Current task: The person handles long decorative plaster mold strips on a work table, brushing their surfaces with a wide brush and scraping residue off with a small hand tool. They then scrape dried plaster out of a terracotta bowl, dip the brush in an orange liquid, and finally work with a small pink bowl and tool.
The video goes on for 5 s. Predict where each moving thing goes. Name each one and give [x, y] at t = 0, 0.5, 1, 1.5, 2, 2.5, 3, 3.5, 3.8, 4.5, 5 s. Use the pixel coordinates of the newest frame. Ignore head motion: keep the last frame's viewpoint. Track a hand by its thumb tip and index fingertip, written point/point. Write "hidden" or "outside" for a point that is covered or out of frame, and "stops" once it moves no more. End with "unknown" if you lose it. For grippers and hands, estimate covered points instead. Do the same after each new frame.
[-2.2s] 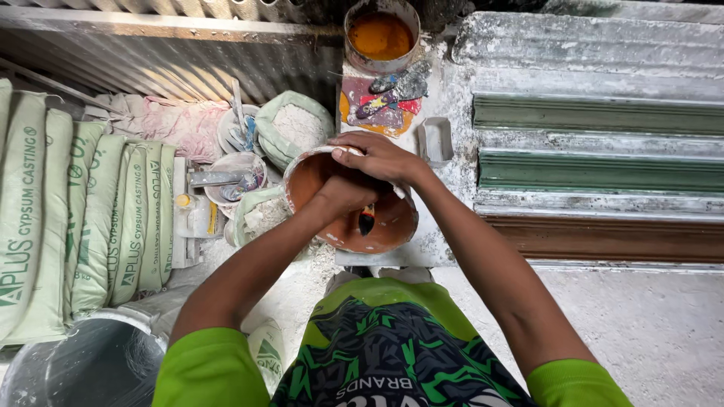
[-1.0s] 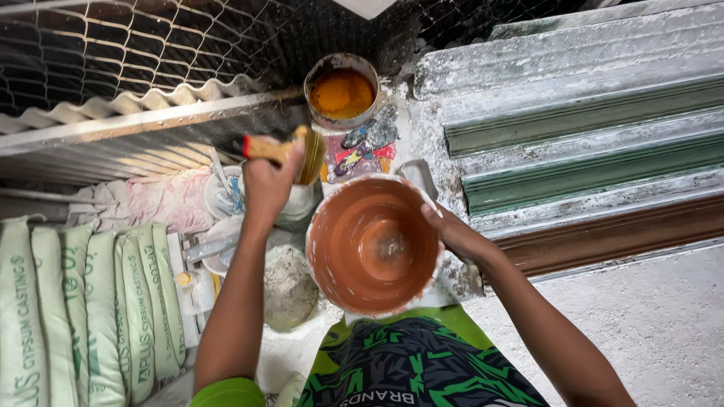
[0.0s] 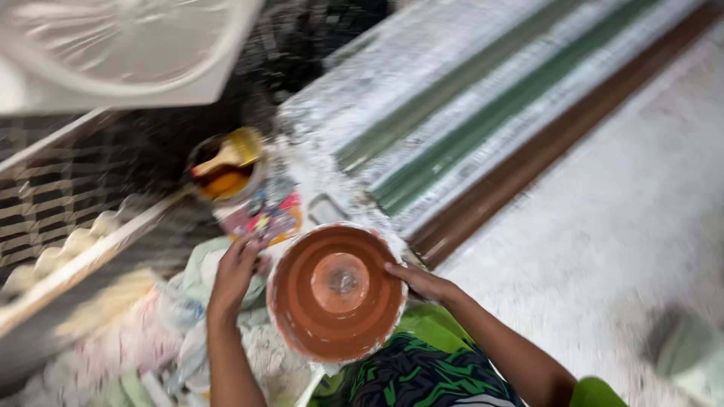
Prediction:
terracotta-colored pot: [337, 293] [551, 265] outside outside outside outside outside outside outside outside outside
left hand: [255, 242]/[261, 233] [460, 231]/[452, 218] [692, 218]/[673, 206] outside outside outside outside outside outside outside outside
right hand: [387, 264]/[379, 271] [580, 273]/[561, 268] outside outside outside outside outside outside outside outside outside

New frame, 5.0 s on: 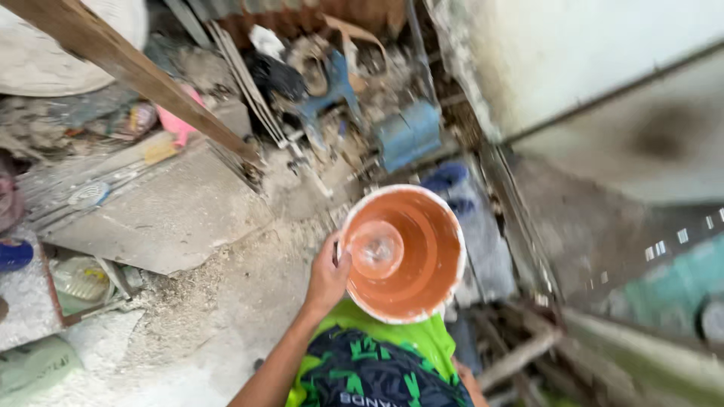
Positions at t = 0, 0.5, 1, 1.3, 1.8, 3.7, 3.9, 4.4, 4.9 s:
terracotta-colored pot: [402, 254] [395, 210] [356, 264] [342, 262] [329, 271] [242, 255] stops
pink plastic water dipper: [179, 115] [179, 115] [179, 115] [179, 115] [179, 115] hidden [177, 126] [277, 200] [273, 183]
left hand: [343, 250]/[344, 232] [354, 247]/[338, 236] [336, 314]/[325, 309] [339, 315]/[325, 310] [358, 306]/[351, 308] unknown
right hand: [442, 345]/[439, 344] [442, 183]/[428, 170] [387, 216]/[376, 198] [374, 210]/[362, 196] [340, 220]/[324, 213] [293, 179]/[284, 183] [291, 181]/[283, 182] [276, 184]/[271, 178] [273, 175]/[266, 173]

